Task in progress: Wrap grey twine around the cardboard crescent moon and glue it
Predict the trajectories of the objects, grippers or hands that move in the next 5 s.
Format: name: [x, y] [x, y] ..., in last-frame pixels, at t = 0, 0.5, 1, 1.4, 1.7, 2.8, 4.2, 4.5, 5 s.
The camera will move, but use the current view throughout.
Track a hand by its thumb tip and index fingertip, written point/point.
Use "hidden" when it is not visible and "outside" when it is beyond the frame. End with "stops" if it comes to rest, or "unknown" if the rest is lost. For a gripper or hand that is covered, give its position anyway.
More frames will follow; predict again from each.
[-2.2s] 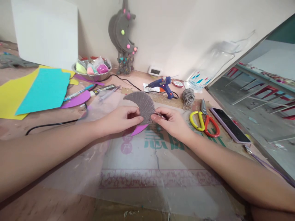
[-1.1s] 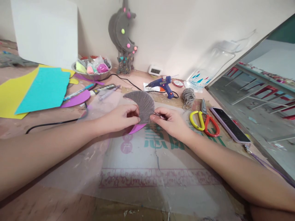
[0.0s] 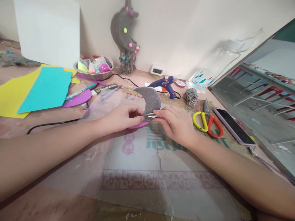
small metal thread snips: [153, 115] [153, 116] [150, 116] [151, 116] [152, 116] [151, 116] [169, 107] [165, 112] [171, 108]
left hand: [144, 119]/[142, 122] [144, 120]/[142, 122] [144, 120]/[141, 123] [144, 120]/[142, 123] [143, 120]/[142, 123] [144, 120]/[142, 123] [146, 118]/[143, 122] [146, 117]/[136, 124] [146, 119]/[137, 125]
right hand: [157, 119]/[154, 114] [156, 119]/[153, 114] [155, 120]/[152, 114] [155, 120]/[152, 114] [155, 120]/[154, 114] [155, 119]/[153, 114] [160, 107]/[162, 108] [157, 110]/[159, 117] [161, 107]/[167, 116]

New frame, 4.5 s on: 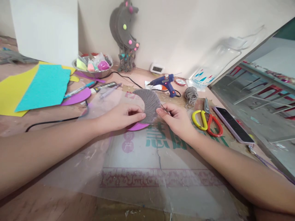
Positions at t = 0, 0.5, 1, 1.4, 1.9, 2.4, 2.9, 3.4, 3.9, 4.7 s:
twine-wrapped crescent moon: [152, 106] [155, 101] [156, 101] [156, 100] [155, 101] [154, 102] [155, 99] [153, 98] [152, 98] [153, 96]
small metal thread snips: [165, 110] [171, 106] [171, 106] [171, 104] [170, 104] [168, 107] [167, 104] [155, 113] stops
left hand: [146, 115]/[135, 123] [146, 118]/[136, 124] [147, 117]/[137, 124] [151, 122]/[141, 124] [148, 120]/[140, 124] [144, 118]/[135, 123] [148, 120]/[138, 122] [148, 118]/[140, 121] [148, 118]/[142, 120] [150, 116]/[143, 120]
right hand: [157, 109]/[159, 115] [161, 105]/[166, 114] [161, 104]/[166, 113] [161, 104]/[164, 111] [160, 105]/[165, 113] [159, 106]/[162, 114] [162, 104]/[164, 109] [156, 116]/[154, 112] [154, 117]/[153, 112] [156, 115]/[155, 111]

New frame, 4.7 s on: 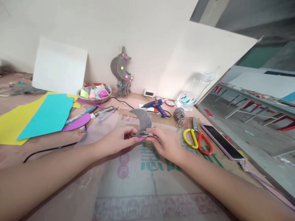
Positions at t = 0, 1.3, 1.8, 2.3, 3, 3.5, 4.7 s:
twine-wrapped crescent moon: [145, 120] [146, 124] stops
small metal thread snips: [147, 134] [157, 131] [156, 131] [157, 132] [157, 132] [157, 132] [158, 130]
left hand: [142, 139]/[137, 142] [140, 137]/[130, 144] [139, 137]/[130, 145] [138, 138]/[128, 145] [140, 141]/[134, 146] [138, 136]/[129, 144] [137, 132]/[134, 140]
right hand: [148, 137]/[147, 133] [150, 131]/[153, 137] [149, 131]/[152, 137] [149, 132]/[151, 137] [149, 132]/[151, 137] [149, 131]/[151, 136] [151, 130]/[156, 137]

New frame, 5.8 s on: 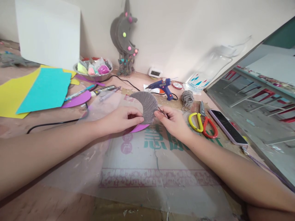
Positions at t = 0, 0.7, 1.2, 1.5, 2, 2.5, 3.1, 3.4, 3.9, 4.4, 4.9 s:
twine-wrapped crescent moon: [150, 107] [151, 106] [151, 105] [152, 105] [153, 103] [152, 103] [152, 105] [148, 109] [153, 107] [142, 96] [142, 96]
small metal thread snips: [162, 112] [163, 110] [163, 110] [163, 110] [164, 108] [162, 108] [168, 108] [166, 111] [161, 112] [158, 113] [155, 114]
left hand: [144, 119]/[138, 125] [145, 125]/[139, 125] [145, 123]/[140, 125] [142, 119]/[139, 123] [147, 122]/[140, 123] [145, 122]/[140, 122] [146, 121]/[144, 119] [148, 126]/[141, 126] [145, 112]/[142, 121] [143, 108]/[139, 114] [145, 109]/[143, 112]

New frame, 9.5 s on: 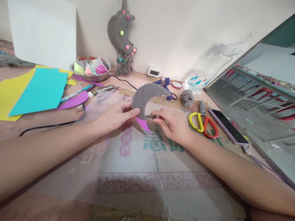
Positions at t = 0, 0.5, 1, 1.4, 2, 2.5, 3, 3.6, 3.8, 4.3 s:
twine-wrapped crescent moon: [141, 99] [142, 99] [142, 99] [142, 100] [143, 100] [142, 100] [143, 101] [147, 104] stops
small metal thread snips: [152, 117] [152, 117] [153, 116] [152, 116] [153, 115] [153, 115] [153, 116] [158, 117] [158, 121] [157, 120]
left hand: [143, 110]/[140, 117] [142, 111]/[139, 117] [143, 111]/[141, 117] [143, 112]/[138, 118] [143, 112]/[137, 119] [143, 112]/[139, 118] [143, 113]/[140, 119] [146, 117]/[144, 121] [147, 120]/[145, 123] [146, 119]/[144, 126]
right hand: [155, 119]/[152, 116] [154, 119]/[153, 117] [155, 119]/[152, 116] [155, 119]/[153, 116] [156, 118]/[153, 115] [155, 118]/[153, 115] [155, 118]/[153, 115] [149, 120]/[151, 119] [144, 121]/[151, 126] [148, 122]/[154, 127]

